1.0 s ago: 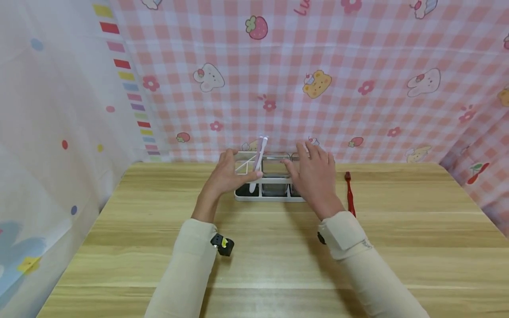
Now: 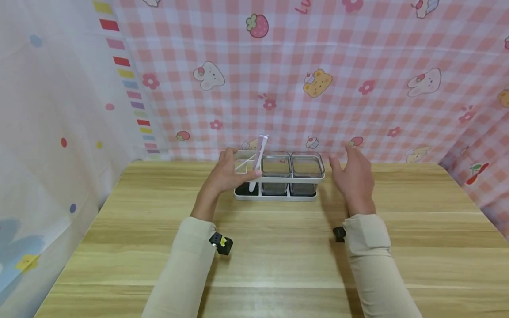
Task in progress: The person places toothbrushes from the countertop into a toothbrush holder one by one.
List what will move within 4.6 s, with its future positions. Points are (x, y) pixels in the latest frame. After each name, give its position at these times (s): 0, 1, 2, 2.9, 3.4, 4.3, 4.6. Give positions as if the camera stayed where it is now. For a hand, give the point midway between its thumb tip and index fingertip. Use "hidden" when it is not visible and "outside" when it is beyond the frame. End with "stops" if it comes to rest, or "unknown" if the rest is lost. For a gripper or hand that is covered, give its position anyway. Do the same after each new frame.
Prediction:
red toothbrush: (351, 201) (351, 201) (350, 202) (354, 192) (350, 184) (348, 157) (347, 150)
right hand: (334, 149) (336, 176) (342, 190) (350, 179) (348, 171) (351, 147) (350, 141)

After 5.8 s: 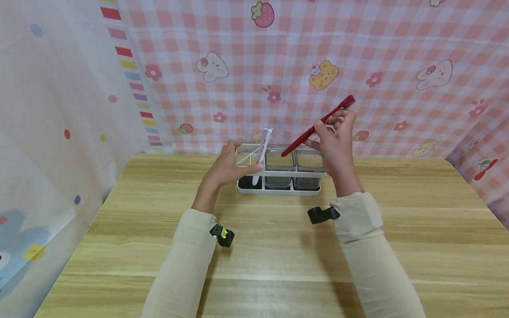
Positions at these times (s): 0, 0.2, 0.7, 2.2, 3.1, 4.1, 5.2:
red toothbrush: (318, 126) (311, 125) (296, 130) (280, 132) (273, 139) (267, 146) (263, 154)
right hand: (320, 118) (312, 117) (298, 124) (278, 127) (270, 135) (266, 143) (263, 151)

